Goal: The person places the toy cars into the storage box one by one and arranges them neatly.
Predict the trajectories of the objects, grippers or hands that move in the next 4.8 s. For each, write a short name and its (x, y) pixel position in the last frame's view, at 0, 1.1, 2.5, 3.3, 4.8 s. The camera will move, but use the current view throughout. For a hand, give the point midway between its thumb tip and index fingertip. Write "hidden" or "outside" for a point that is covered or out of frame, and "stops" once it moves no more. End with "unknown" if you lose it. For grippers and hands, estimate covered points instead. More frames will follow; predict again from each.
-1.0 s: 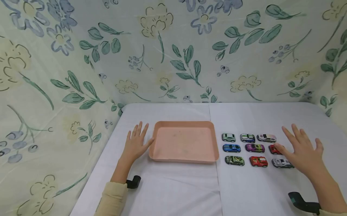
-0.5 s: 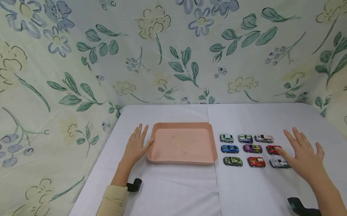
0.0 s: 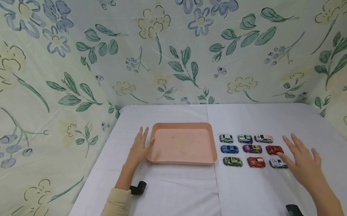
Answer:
white and green toy car: (280, 163) (280, 163) (280, 164) (273, 158) (202, 151)
right hand: (284, 144) (282, 155) (282, 163) (277, 158) (205, 152)

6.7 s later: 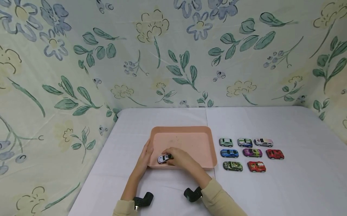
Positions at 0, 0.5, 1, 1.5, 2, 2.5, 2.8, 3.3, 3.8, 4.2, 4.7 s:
right hand: (167, 159) (170, 155) (178, 153) (192, 153) (210, 152) (232, 152) (245, 151) (267, 149) (272, 153) (275, 154) (279, 157)

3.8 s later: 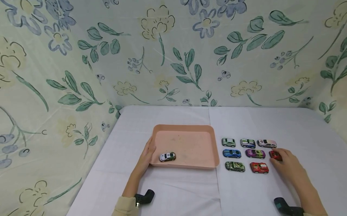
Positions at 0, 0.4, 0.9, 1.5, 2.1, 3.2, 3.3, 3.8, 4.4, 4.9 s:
red toy car with dark windows: (277, 155) (278, 156) (280, 158) (281, 158) (262, 158) (208, 158) (203, 158) (182, 153) (169, 145) (166, 146)
right hand: (276, 155) (279, 157) (282, 159) (284, 158) (264, 160) (209, 159) (204, 159) (182, 153) (169, 145) (166, 147)

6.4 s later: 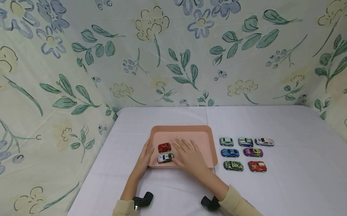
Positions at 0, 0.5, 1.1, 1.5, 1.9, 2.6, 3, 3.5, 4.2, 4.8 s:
white and pink toy car: (264, 142) (264, 142) (264, 142) (264, 142) (263, 141) (263, 141) (263, 141) (265, 142) (251, 142) (223, 142)
right hand: (175, 151) (190, 152) (218, 152) (237, 149) (255, 143) (265, 141) (266, 142) (268, 144) (255, 144) (226, 144)

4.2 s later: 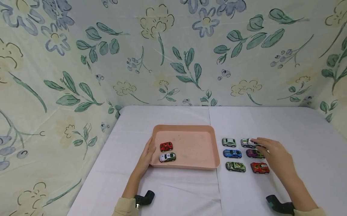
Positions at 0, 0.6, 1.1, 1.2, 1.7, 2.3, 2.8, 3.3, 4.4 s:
white and pink toy car: (255, 143) (226, 142) (198, 144) (192, 145) (171, 142) (165, 139) stops
right hand: (259, 145) (229, 144) (201, 146) (195, 147) (173, 142) (168, 137) (167, 136) (168, 139) (194, 154)

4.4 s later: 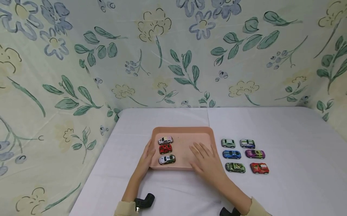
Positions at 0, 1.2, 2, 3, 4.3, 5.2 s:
red toy car with white and yellow decals: (259, 169) hidden (257, 167) (259, 165) (209, 152) (184, 159)
right hand: (193, 155) (244, 163) (256, 172) (259, 166) (209, 155) (182, 160)

